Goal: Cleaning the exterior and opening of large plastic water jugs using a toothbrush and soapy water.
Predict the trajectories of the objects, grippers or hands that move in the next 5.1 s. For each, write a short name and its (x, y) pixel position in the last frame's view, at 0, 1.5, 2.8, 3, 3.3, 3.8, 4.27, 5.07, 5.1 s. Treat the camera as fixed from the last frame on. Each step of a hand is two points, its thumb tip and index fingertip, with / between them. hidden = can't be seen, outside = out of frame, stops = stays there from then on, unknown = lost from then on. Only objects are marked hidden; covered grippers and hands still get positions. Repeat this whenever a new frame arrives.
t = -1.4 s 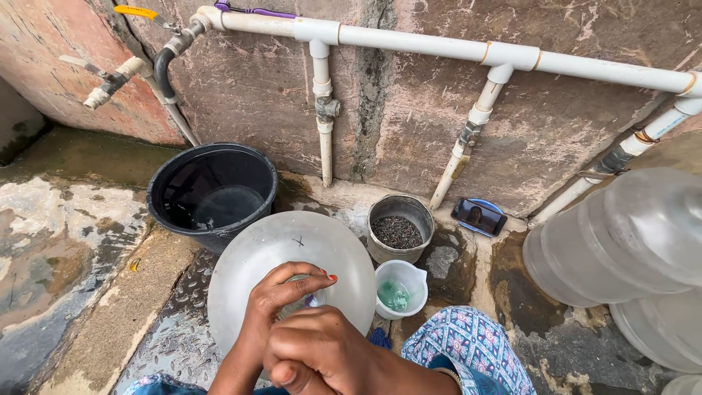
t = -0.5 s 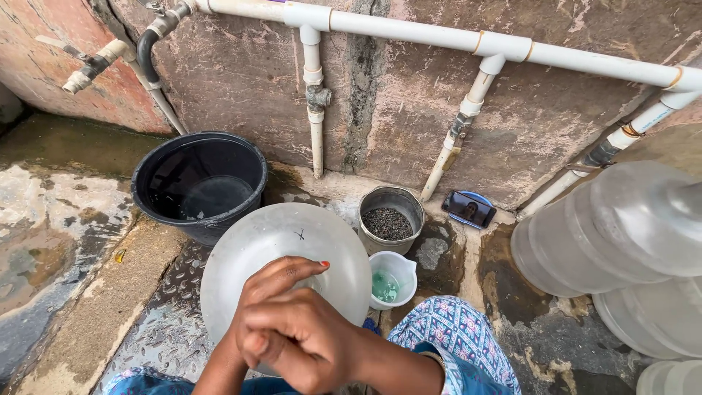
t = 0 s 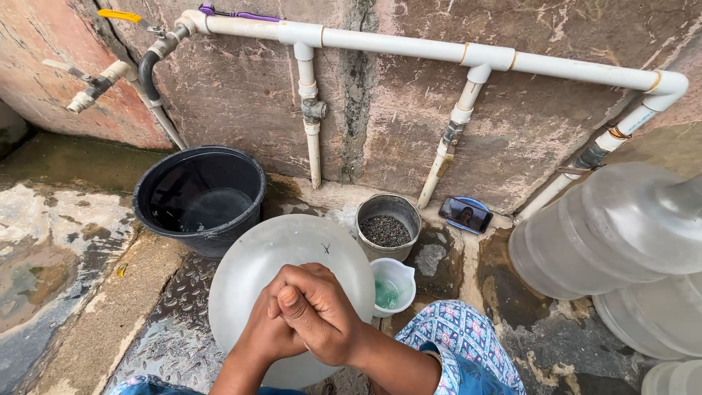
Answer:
large translucent plastic water jug: (291, 294) (268, 295) (275, 294) stops
purple and teal toothbrush: hidden (268, 285) (251, 304) (252, 308) (254, 315) (275, 318) (274, 319) (272, 317) (262, 310)
left hand: (322, 311)/(320, 289) (312, 299)/(294, 281) (289, 291)/(290, 277) (267, 326)/(286, 277) (293, 288)/(284, 277) (308, 296)/(290, 265) (303, 303)/(291, 263) (307, 310)/(294, 267) (305, 300)/(293, 269)
right hand: (282, 294)/(281, 311) (269, 298)/(267, 293) (265, 321)/(250, 311) (250, 349)/(256, 335) (256, 331)/(266, 323) (260, 323)/(267, 324) (268, 333)/(267, 327) (268, 333)/(272, 332) (264, 327)/(270, 326)

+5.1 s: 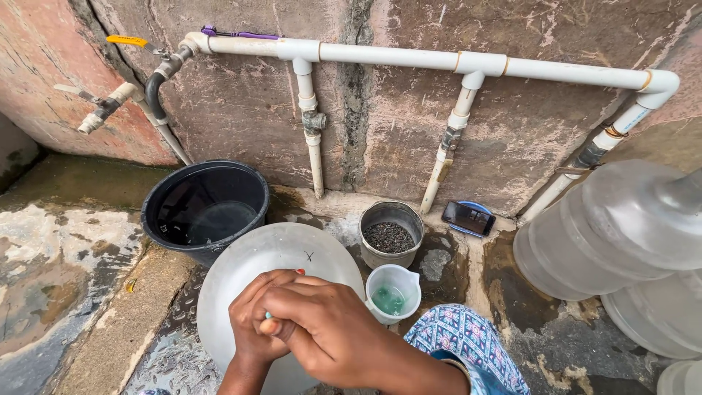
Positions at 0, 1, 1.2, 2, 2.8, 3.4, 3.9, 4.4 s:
purple and teal toothbrush: (269, 315) (282, 295) (278, 302) (273, 318) (266, 315) (294, 330) (293, 322) (291, 315)
left hand: (310, 305)/(298, 277) (316, 309)/(295, 270) (313, 297)/(305, 278) (315, 308)/(311, 286) (317, 304)/(312, 290) (320, 323)/(309, 286) (303, 312)/(310, 287) (306, 308)/(303, 280)
right hand: (271, 330)/(276, 330) (275, 303)/(275, 296) (270, 315)/(274, 309) (271, 328)/(273, 323) (275, 331)/(271, 323) (291, 349)/(294, 336) (289, 331)/(283, 327) (282, 347)/(292, 344)

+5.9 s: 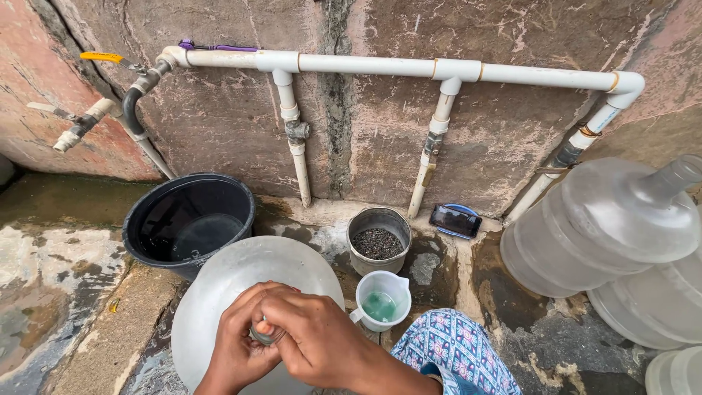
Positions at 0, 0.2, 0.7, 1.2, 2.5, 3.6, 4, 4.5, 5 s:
large translucent plastic water jug: (258, 319) (256, 318) (256, 320) (260, 315) (275, 316) (273, 313) (274, 316) (277, 311) (279, 311)
purple and teal toothbrush: (264, 319) (288, 351) (290, 320) (266, 320) (268, 325) (273, 314) (275, 310) (266, 340) (289, 335)
left hand: (301, 333)/(291, 299) (303, 342)/(292, 296) (302, 334)/(292, 296) (298, 338)/(296, 295) (313, 334)/(304, 304) (306, 328)/(293, 289) (299, 335)/(282, 290) (296, 343)/(294, 293) (304, 342)/(306, 300)
right hand: (280, 331)/(274, 331) (275, 355)/(279, 354) (285, 328)/(287, 330) (292, 329)/(283, 324) (272, 343)/(275, 341) (276, 349)/(278, 347) (278, 318)/(278, 317) (268, 349)/(274, 345) (260, 390)/(276, 382)

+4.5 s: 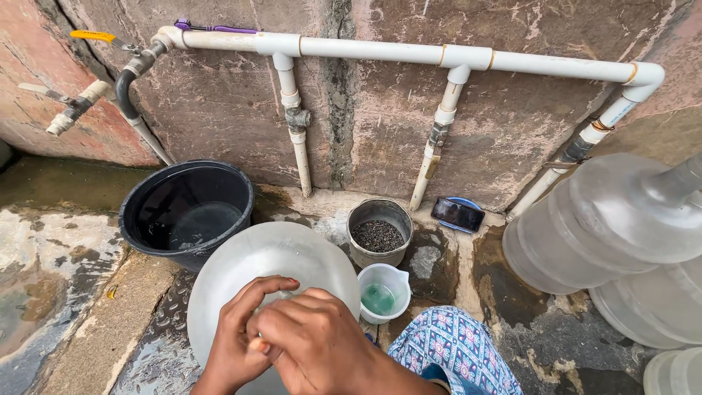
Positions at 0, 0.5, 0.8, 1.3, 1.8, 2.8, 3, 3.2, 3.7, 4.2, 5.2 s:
large translucent plastic water jug: (273, 304) (275, 304) (274, 304) (277, 298) (271, 304) (261, 306) (262, 306) (260, 306) (254, 313) (260, 308) (264, 309)
purple and teal toothbrush: (261, 336) (285, 332) (270, 366) (266, 345) (263, 326) (284, 339) (263, 319) (289, 366) (267, 321) (270, 313) (275, 300)
left hand: (292, 336)/(291, 285) (301, 336)/(303, 292) (300, 333)/(297, 287) (311, 338)/(304, 287) (300, 321)/(296, 293) (306, 319)/(299, 282) (305, 314)/(300, 283) (310, 323)/(301, 284) (301, 311)/(290, 278) (297, 321)/(294, 284) (296, 324)/(284, 282)
right hand: (262, 345)/(269, 340) (253, 388)/(270, 381) (267, 367)/(277, 362) (255, 380)/(274, 376) (265, 338)/(276, 338) (279, 363)/(284, 361) (276, 335)/(273, 336) (278, 369)/(283, 367) (255, 330)/(269, 337) (246, 335)/(258, 341) (269, 302)/(273, 307)

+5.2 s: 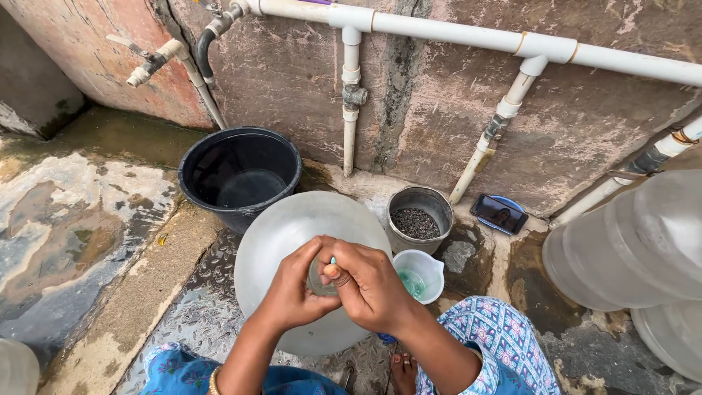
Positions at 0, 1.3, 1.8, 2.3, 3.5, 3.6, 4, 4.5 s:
large translucent plastic water jug: (314, 272) (322, 272) (329, 266) (325, 268) (326, 271) stops
purple and teal toothbrush: (333, 262) hidden hidden hidden (357, 291) hidden hidden hidden
left hand: (343, 291)/(335, 250) (365, 302)/(365, 264) (363, 287)/(345, 242) (347, 312)/(342, 262) (367, 306)/(367, 266) (354, 313)/(368, 266) (362, 316)/(368, 272) (350, 316)/(363, 268)
right hand: (329, 263)/(331, 270) (328, 344)/(344, 338) (337, 300)/(343, 301) (337, 307)/(332, 303) (337, 362)/(352, 352) (342, 350)/(351, 338) (329, 338)/(351, 335) (327, 359)/(334, 341)

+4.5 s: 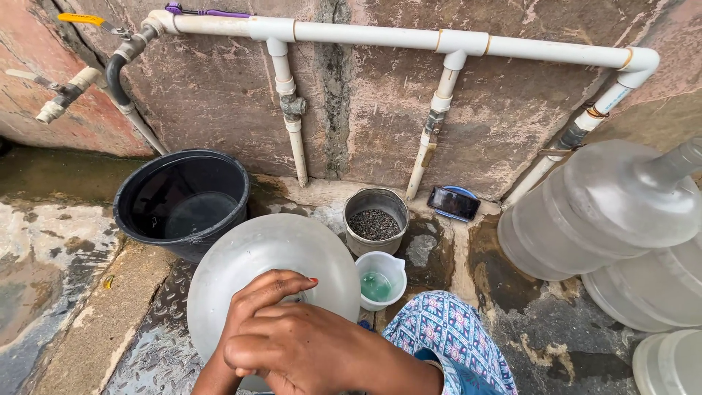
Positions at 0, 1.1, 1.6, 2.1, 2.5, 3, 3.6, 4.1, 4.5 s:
large translucent plastic water jug: (273, 296) (268, 292) (268, 293) (264, 291) (260, 291) (262, 292) (264, 293) (270, 289) (257, 297)
purple and teal toothbrush: hidden (254, 333) (268, 322) (282, 309) (281, 314) (280, 308) (278, 302) (272, 295) (268, 298)
left hand: (301, 336)/(310, 285) (302, 324)/(289, 272) (301, 325)/(295, 275) (301, 322)/(294, 273) (305, 311)/(298, 270) (302, 323)/(301, 270) (298, 333)/(299, 272) (303, 290)/(281, 263) (305, 312)/(292, 258)
right hand: (266, 389)/(273, 369) (272, 343)/(266, 340) (265, 359)/(275, 353) outside/(277, 379) outside/(279, 392) (265, 353)/(266, 347) (269, 364)/(276, 360) (263, 305)/(274, 314) (261, 305)/(272, 310)

